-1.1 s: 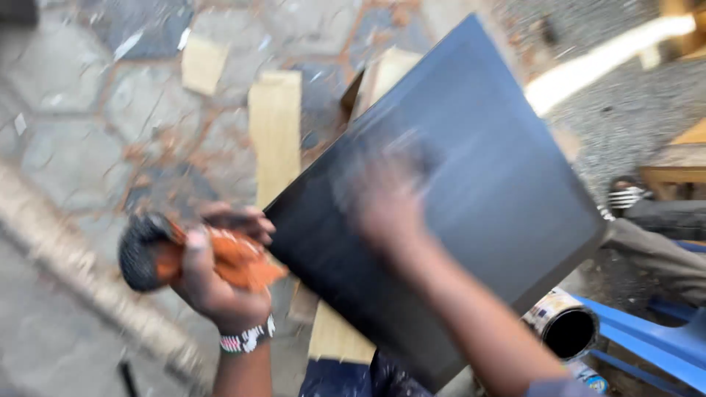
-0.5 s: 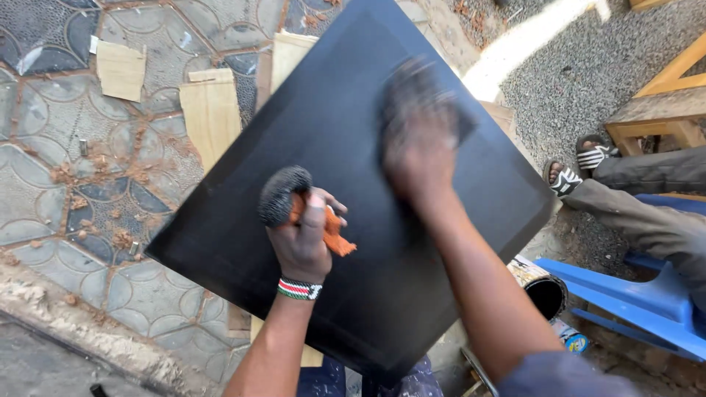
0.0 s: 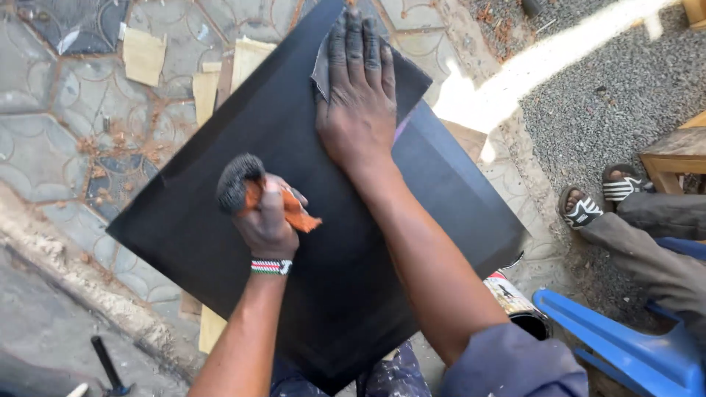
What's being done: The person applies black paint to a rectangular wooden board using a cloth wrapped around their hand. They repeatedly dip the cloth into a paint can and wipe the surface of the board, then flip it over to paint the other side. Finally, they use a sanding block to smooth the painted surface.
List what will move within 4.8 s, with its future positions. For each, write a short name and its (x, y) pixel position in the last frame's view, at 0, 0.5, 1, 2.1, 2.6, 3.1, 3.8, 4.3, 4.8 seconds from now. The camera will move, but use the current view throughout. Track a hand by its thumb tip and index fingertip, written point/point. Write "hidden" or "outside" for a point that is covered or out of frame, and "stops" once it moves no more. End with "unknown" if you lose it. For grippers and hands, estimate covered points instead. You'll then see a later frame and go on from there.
orange cloth pad with black paint: (260, 195) (248, 188) (245, 189) (107, 379) outside outside outside outside outside
dark sandpaper sheet: (370, 75) (324, 73) (411, 208) (220, 206) (339, 336) (340, 383) outside outside hidden
left hand: (279, 182)/(291, 197) (265, 179)/(256, 171) (277, 169)/(285, 172) (94, 366)/(123, 357) (102, 385)/(129, 373) outside outside outside (315, 386)/(315, 367)
right hand: (330, 96)/(339, 67) (294, 98)/(312, 54) (370, 211)/(399, 181) (221, 214)/(202, 178) (307, 321)/(319, 295) (308, 376)/(328, 346) outside outside outside

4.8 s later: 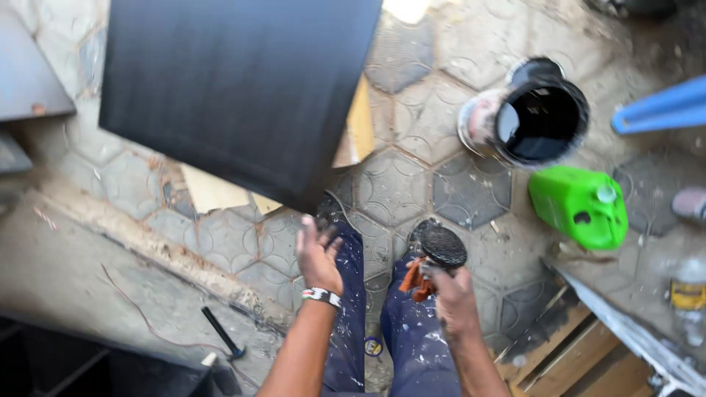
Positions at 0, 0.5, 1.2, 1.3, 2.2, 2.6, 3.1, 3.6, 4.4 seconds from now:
orange cloth pad with black paint: (435, 256) (343, 242) (240, 176) (225, 156) (190, 121) (209, 119) (311, 154) (352, 178) (380, 70)
left hand: (314, 223)/(320, 219) (268, 192)/(268, 185) (246, 181)/(260, 200) (198, 169)/(212, 188) (122, 67)/(137, 70) (119, 113)/(135, 125) (259, 188)/(287, 206) (284, 182)/(285, 179) (267, 188)/(282, 185)
right hand: (427, 267)/(425, 260) (326, 253)/(327, 256) (225, 187)/(230, 193) (209, 170)/(216, 173) (181, 132)/(183, 134) (196, 121)/(201, 126) (299, 146)/(304, 153) (347, 162)/(336, 160) (384, 39)/(379, 58)

